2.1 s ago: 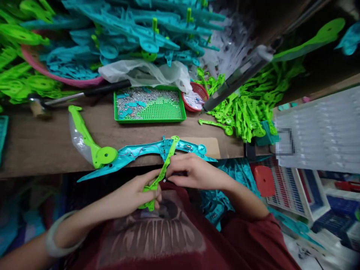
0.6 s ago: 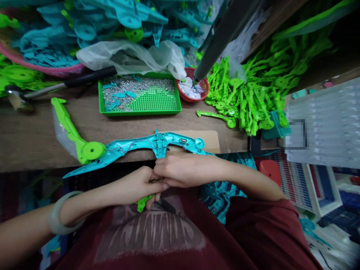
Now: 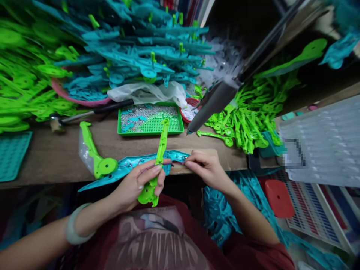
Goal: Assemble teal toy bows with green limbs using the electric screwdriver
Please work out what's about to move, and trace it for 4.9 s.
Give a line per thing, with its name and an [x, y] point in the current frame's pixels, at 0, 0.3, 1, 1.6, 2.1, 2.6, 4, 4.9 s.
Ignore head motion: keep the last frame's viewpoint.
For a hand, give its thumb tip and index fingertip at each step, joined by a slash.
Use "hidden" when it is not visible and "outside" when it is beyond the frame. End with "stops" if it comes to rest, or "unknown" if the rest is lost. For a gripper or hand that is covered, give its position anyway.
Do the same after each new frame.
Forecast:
green bow limb half with wire channel: [159, 164] [155, 160] [169, 142] [174, 156] [178, 163] [185, 154] [189, 158] [258, 153]
left hand: [164, 167]/[169, 166] [161, 161]/[164, 169] [170, 155]/[167, 161] [178, 163]/[175, 171] [180, 166]/[177, 177] [181, 158]/[177, 169] [180, 169]/[179, 171] [198, 155]/[189, 128]
right hand: [184, 163]/[184, 169] [168, 177]/[169, 184] [166, 166]/[160, 153] [185, 149]/[186, 152] [188, 152]/[183, 155] [187, 155]/[185, 154] [192, 162]/[189, 162] [248, 160]/[255, 152]

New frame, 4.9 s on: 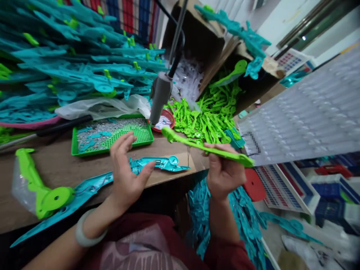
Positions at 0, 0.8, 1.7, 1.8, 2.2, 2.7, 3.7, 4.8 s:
green bow limb half with wire channel: [207, 149] [177, 142] [176, 161] [176, 162] [176, 163] [176, 163] [177, 159] [178, 157]
left hand: [161, 161]/[147, 136] [185, 176]/[182, 167] [165, 177]/[164, 179] [165, 177]/[164, 180] [167, 178]/[167, 179] [166, 177]/[166, 179] [164, 174]/[164, 176] [155, 167]/[155, 171]
right hand: [201, 156]/[205, 148] [204, 132]/[203, 134] [184, 146]/[187, 149] [184, 146]/[187, 148] [184, 146]/[187, 148] [183, 145]/[186, 147] [173, 162]/[174, 166] [168, 172]/[163, 169]

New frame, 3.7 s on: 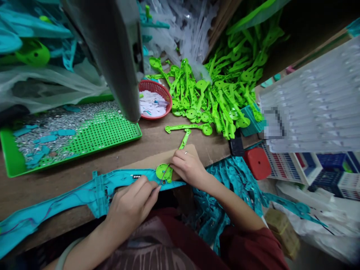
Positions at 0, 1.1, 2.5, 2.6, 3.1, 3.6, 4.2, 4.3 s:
green bow limb half with wire channel: [175, 159] [177, 157] [168, 160] stops
translucent plastic blade insert: hidden hidden hidden hidden [211, 143] [196, 162] [174, 157] [174, 161]
left hand: [158, 188]/[157, 190] [146, 173]/[147, 178] [148, 187]/[148, 175] [148, 189]/[150, 177] [143, 192]/[150, 178] [141, 192]/[149, 180] [140, 193]/[153, 184] [140, 194]/[152, 184]
right hand: [171, 164]/[172, 167] [165, 180]/[157, 174] unknown

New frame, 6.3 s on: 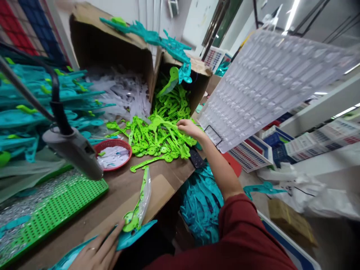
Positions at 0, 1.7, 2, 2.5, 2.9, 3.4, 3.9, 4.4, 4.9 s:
green bow limb half with wire channel: [138, 205] hidden hidden [140, 203] [140, 203] [140, 203] [142, 190] hidden hidden
translucent plastic blade insert: [146, 199] [146, 199] [146, 199] [146, 199] [146, 199] [146, 199] [146, 199] [146, 185] [147, 187]
green bow limb cover half: hidden [184, 112] [190, 103] [124, 204] [127, 203] [124, 202] [146, 189] [139, 200] [140, 200]
spare green bow limb half: [153, 160] [153, 160] [153, 160] [153, 160] [153, 160] [148, 154] [151, 154] stops
right hand: [178, 127]/[176, 128] [199, 109]/[197, 106] [209, 103]/[206, 101] [141, 202]/[135, 168] [149, 184]/[143, 174] [147, 160]/[150, 154] [145, 217]/[135, 199] [132, 232]/[129, 213] [128, 236]/[130, 216]

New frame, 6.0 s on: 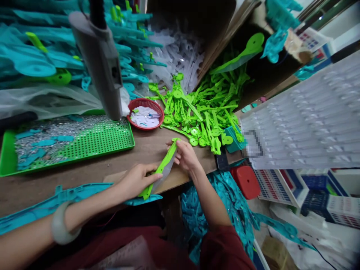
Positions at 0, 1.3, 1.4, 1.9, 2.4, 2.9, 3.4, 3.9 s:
translucent plastic blade insert: [165, 173] [157, 174] [157, 174] [157, 174] [157, 174] [154, 175] [150, 179] [153, 175]
green bow limb cover half: [161, 169] [149, 176] [149, 176] [149, 176] [149, 176] [152, 178] [149, 176] [151, 175]
grey electric screwdriver: [101, 66] [139, 85] [141, 95] [149, 92] [144, 100] [143, 97] [182, 82] [193, 126]
left hand: [162, 174]/[165, 173] [106, 133]/[112, 140] [93, 154]/[109, 153] [116, 140]/[121, 140] [122, 207]/[132, 191] [135, 204]/[143, 186] [126, 215]/[140, 193] [124, 214]/[139, 194]
right hand: [174, 142]/[168, 146] [104, 99]/[109, 93] [109, 101]/[115, 95] [118, 97]/[121, 88] [115, 106]/[120, 101] [112, 103]/[120, 101] [139, 94]/[145, 89] [174, 128]/[177, 123]

